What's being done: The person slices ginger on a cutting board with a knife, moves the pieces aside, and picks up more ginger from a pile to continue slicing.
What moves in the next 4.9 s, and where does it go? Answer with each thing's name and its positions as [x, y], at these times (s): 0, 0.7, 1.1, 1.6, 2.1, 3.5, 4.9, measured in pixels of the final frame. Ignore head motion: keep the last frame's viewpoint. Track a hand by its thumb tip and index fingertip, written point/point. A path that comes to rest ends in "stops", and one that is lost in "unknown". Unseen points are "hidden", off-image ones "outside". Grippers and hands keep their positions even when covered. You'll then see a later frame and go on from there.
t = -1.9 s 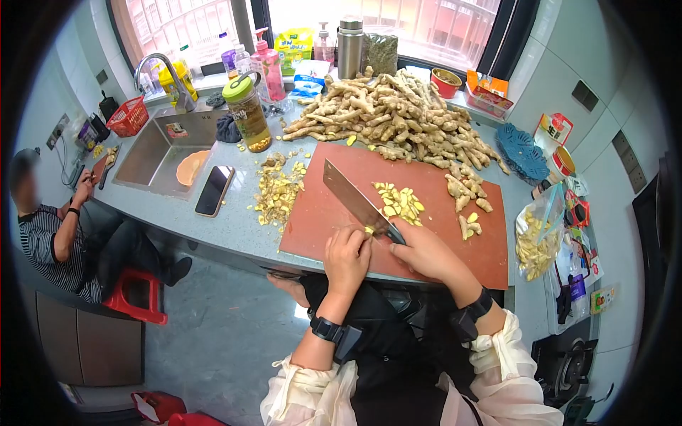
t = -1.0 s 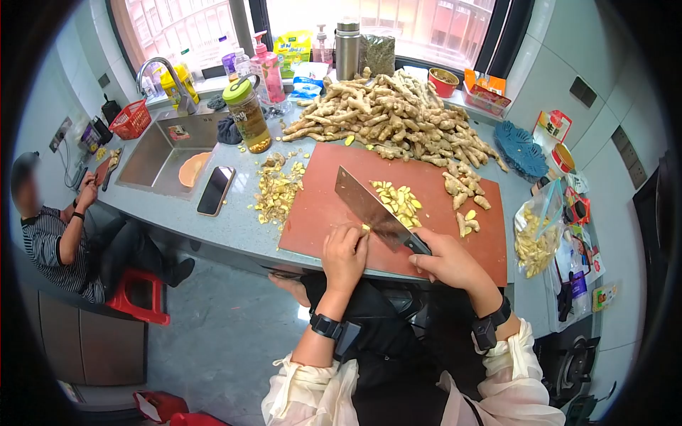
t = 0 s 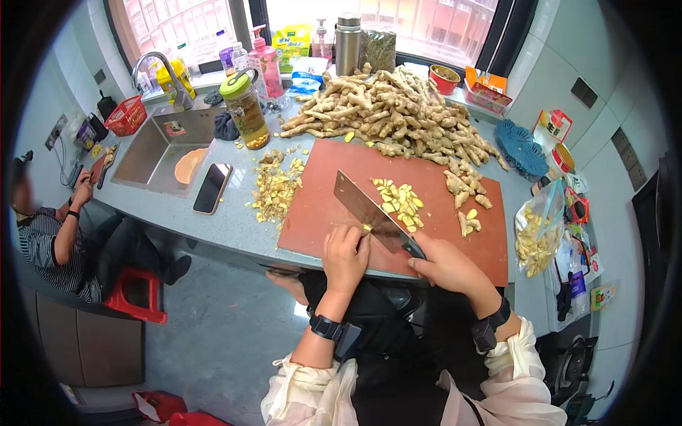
cleaver with black handle: [377, 217] [378, 207] [376, 211] [363, 207] [353, 200] [443, 200] [455, 201]
left hand: [367, 235]/[363, 234] [366, 238]/[363, 236] [366, 235]/[364, 234] [366, 237]/[363, 235] [364, 237]/[363, 234] [376, 230]/[375, 214] [393, 221]/[391, 214]
right hand: [412, 264]/[416, 251] [411, 256]/[410, 247] [411, 259]/[412, 250] [399, 253]/[396, 234] [380, 244]/[384, 233] [449, 242]/[446, 226] [456, 246]/[453, 231]

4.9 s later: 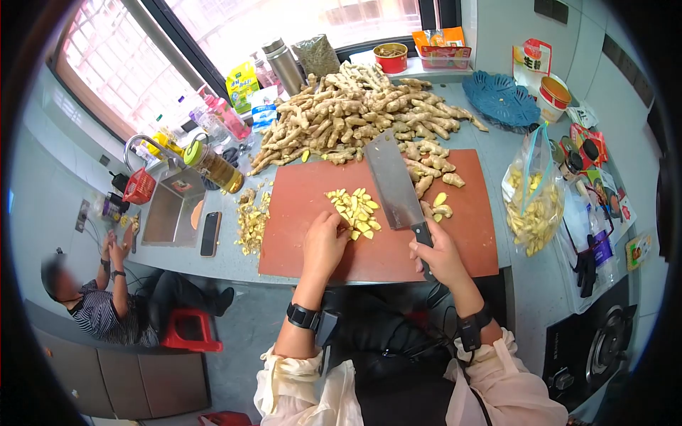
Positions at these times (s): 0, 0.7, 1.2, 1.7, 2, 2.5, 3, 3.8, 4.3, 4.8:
cleaver with black handle: [401, 196] [398, 197] [348, 213] [321, 225] [317, 228] [307, 220] [354, 203] [381, 195] stops
small ginger stub: hidden [317, 240] [318, 238] [317, 239] [318, 239] [316, 239] [328, 230] hidden hidden hidden
left hand: [345, 231]/[342, 225] [312, 237]/[309, 233] [313, 235]/[310, 232] [312, 236]/[308, 235] [312, 236]/[307, 234] [311, 239]/[307, 236] [324, 232]/[324, 226] [329, 210]/[324, 196] [336, 200]/[336, 193] [297, 232]/[293, 235]
right hand: [411, 244]/[408, 227] [410, 246]/[409, 225] [373, 261]/[369, 245] [347, 266]/[343, 254] [342, 266]/[344, 258] [332, 255]/[338, 245] [374, 244]/[370, 227] [394, 242]/[392, 228] stops

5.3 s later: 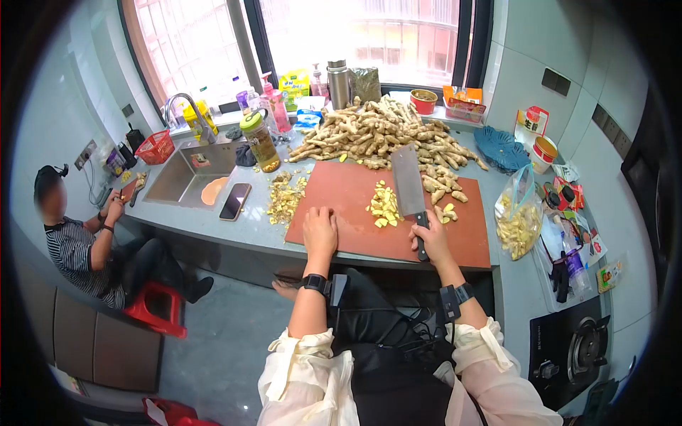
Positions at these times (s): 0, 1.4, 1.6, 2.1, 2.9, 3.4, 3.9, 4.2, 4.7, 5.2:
cleaver with black handle: [411, 194] [471, 197] [476, 200] [473, 200] [445, 190] [393, 214] [399, 210] stops
long thin ginger root: hidden [437, 181] [437, 181] [436, 187] [334, 200] [342, 210] [350, 217] stops
left hand: [334, 216]/[329, 212] [370, 188]/[372, 176] [410, 175]/[416, 169] [421, 183]/[424, 181] [327, 212]/[323, 206] [323, 215]/[325, 211] [342, 221]/[341, 214] stops
right hand: [413, 225]/[413, 217] [464, 226]/[466, 219] [467, 225]/[469, 219] [467, 226]/[468, 220] [451, 226]/[451, 213] [412, 241]/[407, 227] [416, 241]/[418, 225] stops

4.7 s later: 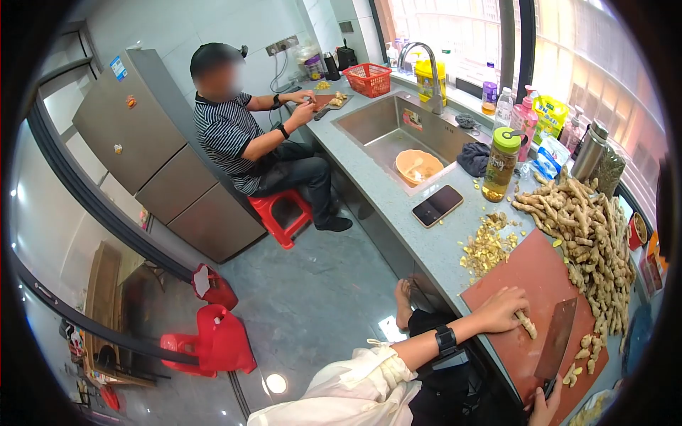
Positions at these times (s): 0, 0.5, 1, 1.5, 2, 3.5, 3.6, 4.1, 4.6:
cleaver with black handle: [555, 349] [555, 350] [555, 346] [554, 330] [551, 328] [553, 318] [555, 319] [552, 320] [549, 315]
right hand: [538, 388]/[553, 374] [538, 387]/[552, 372] [537, 391]/[551, 372] [540, 380]/[553, 357] [539, 375]/[548, 360] [540, 365]/[549, 350] [542, 367]/[552, 349] [539, 369]/[549, 352] [537, 359]/[549, 344]

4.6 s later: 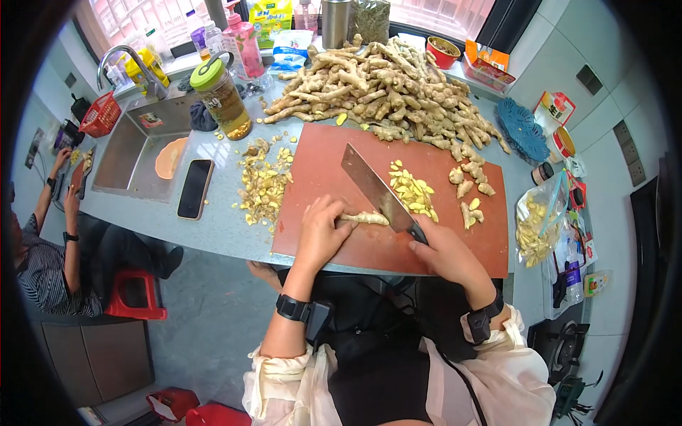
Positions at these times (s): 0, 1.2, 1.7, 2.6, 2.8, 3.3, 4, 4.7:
right hand: [410, 242]/[409, 218] [406, 241]/[410, 225] stops

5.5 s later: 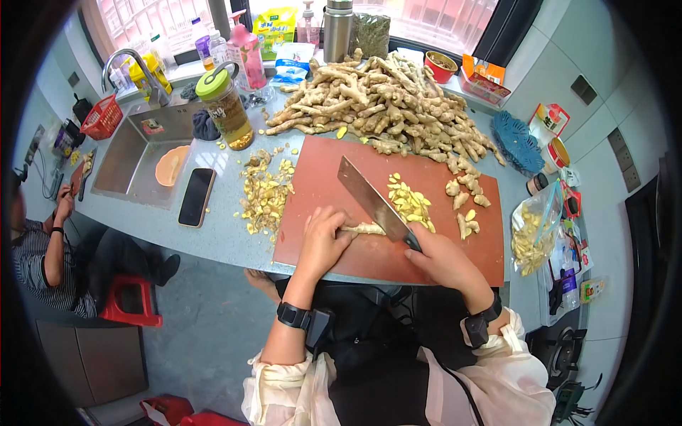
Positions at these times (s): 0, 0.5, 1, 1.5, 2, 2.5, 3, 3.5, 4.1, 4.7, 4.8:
cleaver with black handle: [378, 206] [384, 205] [382, 207] [375, 205] [401, 206] [441, 197] stops
right hand: [408, 254]/[410, 234] [414, 258]/[414, 237] [413, 259]/[413, 237] [404, 252]/[408, 235] [423, 254]/[421, 238] [449, 239]/[454, 216] [444, 241]/[454, 216] stops

